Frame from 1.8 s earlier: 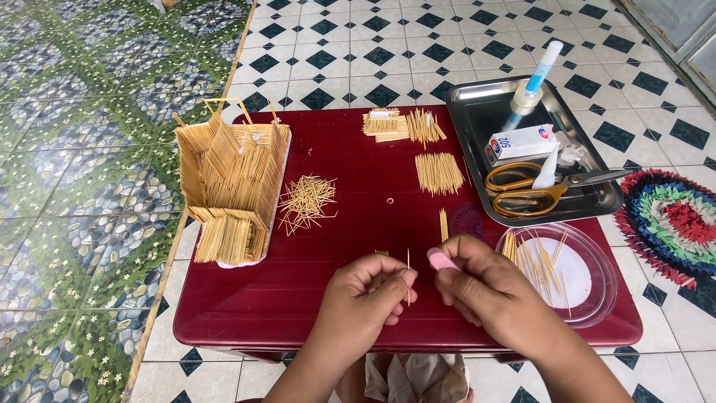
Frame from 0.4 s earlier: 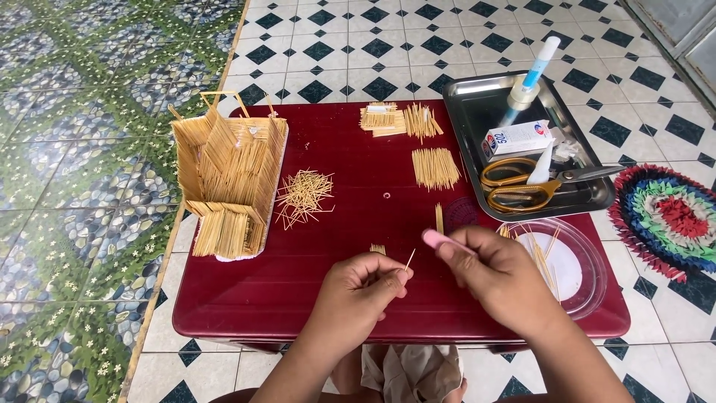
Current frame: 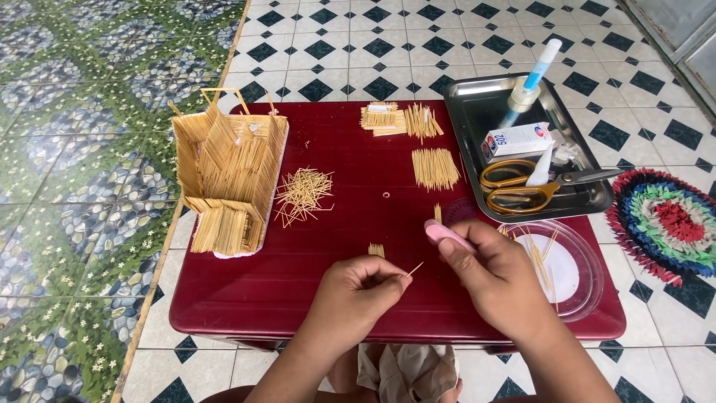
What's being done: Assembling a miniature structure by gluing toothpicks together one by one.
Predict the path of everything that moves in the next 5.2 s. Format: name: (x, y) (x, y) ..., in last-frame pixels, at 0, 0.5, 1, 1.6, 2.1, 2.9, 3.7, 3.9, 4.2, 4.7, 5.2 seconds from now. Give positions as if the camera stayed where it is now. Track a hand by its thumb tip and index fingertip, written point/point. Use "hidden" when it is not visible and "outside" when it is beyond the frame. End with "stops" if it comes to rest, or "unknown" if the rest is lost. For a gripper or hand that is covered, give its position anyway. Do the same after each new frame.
pink nail file: (447, 235) (421, 268) (438, 253) (429, 251) (454, 230) (435, 283) (431, 284) (430, 283) (433, 284) (437, 292) (435, 296)
single wooden toothpick: (408, 274) (391, 257) (406, 272) (405, 273) (405, 273) (409, 280) (409, 282) (409, 282) (408, 283) (406, 277) (402, 276)
left hand: (407, 279)/(412, 285) (400, 266)/(400, 273) (407, 282)/(408, 286) (402, 278)/(412, 285) (403, 279)/(415, 285) (413, 282)/(419, 286) (408, 283)/(415, 285) (410, 281)/(414, 286) (409, 279)/(414, 287) (402, 272)/(408, 277) (400, 273)/(403, 282)
right hand: (440, 244)/(429, 239) (421, 279)/(410, 285) (432, 262)/(440, 283) (422, 257)/(431, 280) (450, 232)/(442, 249) (409, 317)/(400, 252) (402, 320)/(406, 256) (404, 317)/(411, 257) (414, 316)/(413, 261) (418, 301)/(411, 270) (413, 292)/(407, 278)

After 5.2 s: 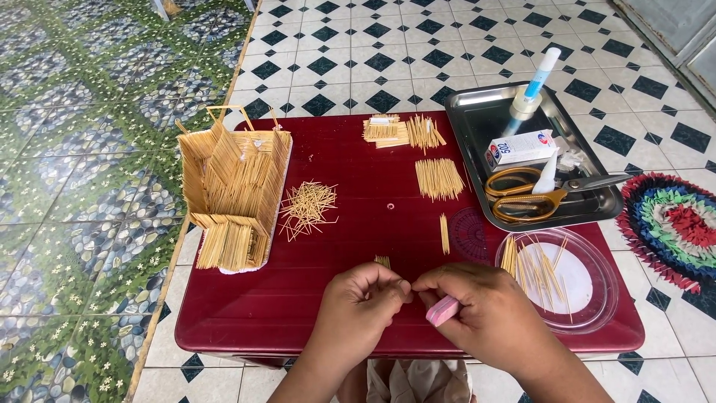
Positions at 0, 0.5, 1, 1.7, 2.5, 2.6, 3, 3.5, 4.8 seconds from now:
pink nail file: (443, 310) (448, 296) (489, 266) (537, 249) (527, 252) (527, 252) (541, 245) (506, 249) (448, 260)
single wooden toothpick: hidden hidden hidden hidden hidden hidden hidden (476, 256) (414, 285)
left hand: (406, 287)/(409, 296) (321, 227)/(324, 227) (319, 233)/(326, 222) (345, 245)/(354, 234) (347, 247)/(357, 236) (347, 247)/(358, 236) (351, 248)/(362, 237) (386, 261)/(398, 263) (414, 294)/(419, 297)
right hand: (420, 307)/(413, 292) (426, 295)/(422, 272) (475, 269)/(465, 251) (510, 252)/(532, 256) (512, 247)/(529, 254) (514, 247)/(528, 252) (524, 247)/(541, 267) (480, 261)/(482, 280) (447, 269)/(450, 293)

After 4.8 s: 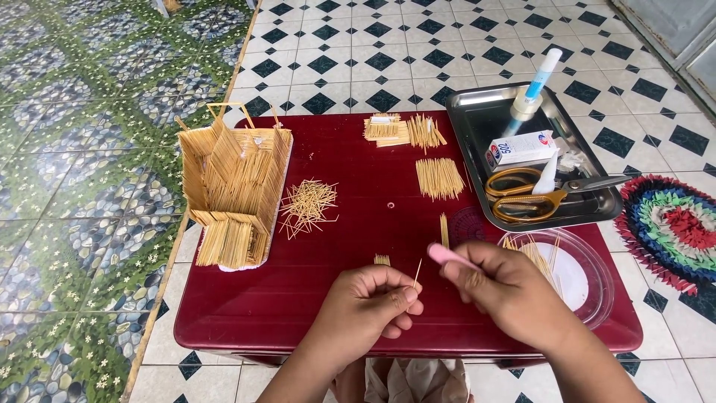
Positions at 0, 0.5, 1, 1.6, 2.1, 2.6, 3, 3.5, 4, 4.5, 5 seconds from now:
pink nail file: (450, 257) (433, 285) (454, 243) (428, 279) (448, 268) (433, 284) (435, 273) (439, 286) (438, 290) stops
left hand: (415, 291)/(420, 294) (415, 290)/(423, 299) (414, 287)/(416, 292) (407, 278)/(415, 284) (420, 296)/(426, 301) (415, 291)/(427, 302) (416, 293)/(427, 303) (414, 283)/(421, 289) (421, 288)/(420, 296) (420, 294)/(421, 296) (418, 296)/(420, 298)
right hand: (449, 267)/(452, 291) (427, 295)/(423, 309) (449, 256)/(445, 255) (426, 293)/(421, 302) (444, 279)/(441, 297) (430, 289)/(431, 309) (431, 278)/(438, 303) (413, 331)/(410, 250) (416, 325)/(412, 260) stops

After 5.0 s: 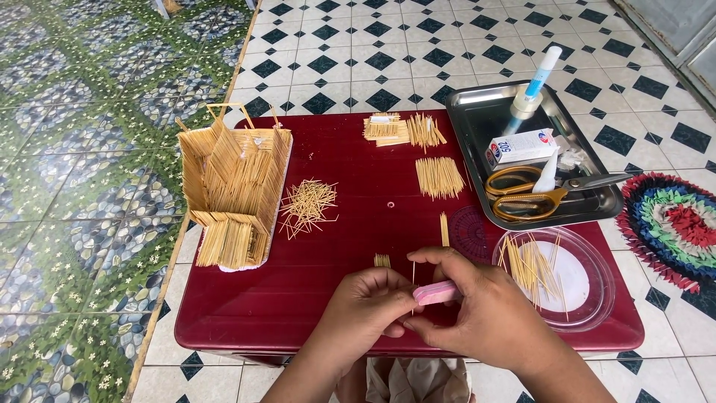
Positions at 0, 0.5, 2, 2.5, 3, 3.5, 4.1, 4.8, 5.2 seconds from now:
pink nail file: (435, 292) (434, 293) (456, 280) (478, 251) (461, 261) (458, 264) (539, 236) (534, 250) (524, 235)
single wooden toothpick: (413, 288) (412, 288) (416, 278) (464, 226) (451, 232) (449, 235) hidden hidden hidden
left hand: (417, 297)/(419, 299) (417, 287)/(420, 295) (414, 293)/(419, 297) (398, 273)/(401, 261) (399, 274)/(402, 266) (401, 274)/(404, 268) (400, 274)/(403, 268) (401, 275)/(404, 269) (406, 276)/(411, 270)
right hand: (415, 325)/(411, 261) (412, 327)/(410, 261) (429, 295)/(423, 259) (463, 247)/(480, 233) (456, 260)/(459, 246) (448, 266)/(455, 250) (522, 237)/(542, 237) (514, 251)/(528, 250) (490, 246)/(523, 268)

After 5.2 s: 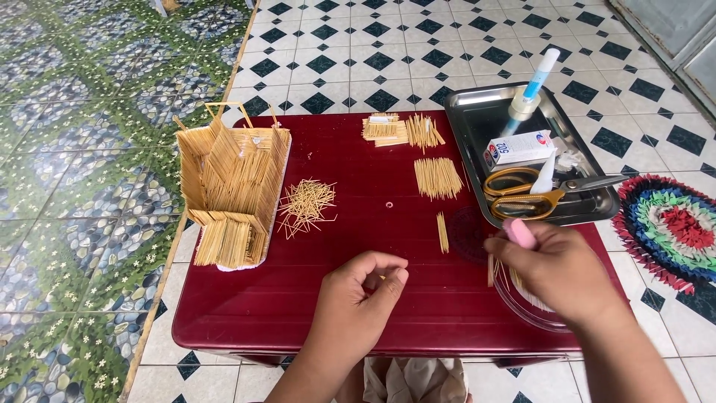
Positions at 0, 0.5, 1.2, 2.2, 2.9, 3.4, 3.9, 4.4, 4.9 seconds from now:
pink nail file: (520, 234) (444, 258) (422, 267) (445, 249) (429, 253) (434, 255) (420, 272) (450, 279) (446, 284)
single wooden toothpick: (490, 266) (415, 281) (410, 287) (411, 281) (415, 287) (406, 286) (412, 294) stops
left hand: (404, 275)/(409, 269) (417, 291)/(419, 292) (410, 284)/(420, 292) (412, 288)/(409, 293) (417, 295)/(419, 300) (405, 287)/(417, 294) (417, 294)/(420, 298) (412, 289)/(420, 292) (416, 288)/(416, 297)
right hand: (487, 245)/(519, 268) (440, 267)/(428, 267) (424, 275)/(419, 285) (448, 255)/(433, 257) (429, 262)/(426, 276) (436, 261)/(446, 285) (421, 278)/(425, 299) (411, 325)/(411, 250) (414, 328)/(410, 261)

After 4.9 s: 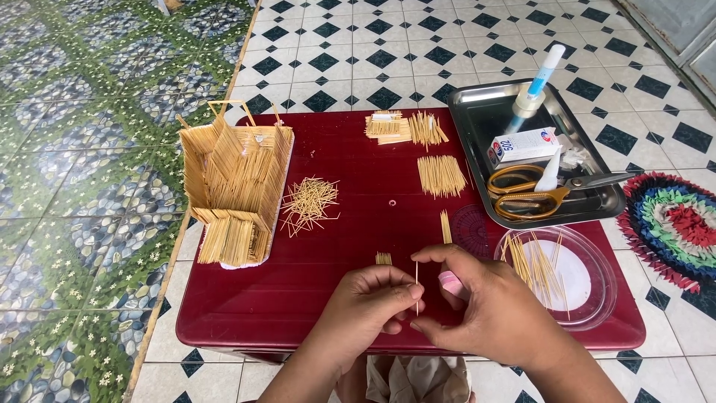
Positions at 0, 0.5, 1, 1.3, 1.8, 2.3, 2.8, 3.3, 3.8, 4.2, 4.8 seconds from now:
pink nail file: (451, 283) (449, 284) (448, 283) (449, 283) (446, 285) (447, 286) (447, 285) (446, 285) (456, 272) (473, 261) (439, 283)
single wooden toothpick: (417, 289) (417, 289) (416, 288) (418, 288) (413, 290) (415, 289) (415, 289) (416, 289) (369, 269) (373, 273) hidden
flat row of toothpicks: (384, 260) (384, 260) (384, 260) (384, 260) (384, 260) (384, 260) (384, 260) (384, 260) (384, 260) (384, 260) (388, 274)
left hand: (421, 288)/(421, 296) (420, 288)/(418, 296) (417, 287)/(420, 297) (407, 282)/(418, 291) (402, 275)/(416, 294) (421, 289)/(421, 297) (421, 289)/(422, 295) (419, 286)/(425, 293) (371, 276)/(376, 275) (369, 275)/(375, 257) (387, 284)/(382, 264)
right hand: (418, 327)/(415, 260) (417, 328)/(416, 261) (423, 325)/(418, 260) (421, 326)/(418, 260) (427, 326)/(415, 261) (416, 327)/(412, 257) (416, 326)/(412, 260) (417, 324)/(412, 257) (419, 309)/(427, 235) (451, 270)/(443, 233) (433, 294)/(414, 264)

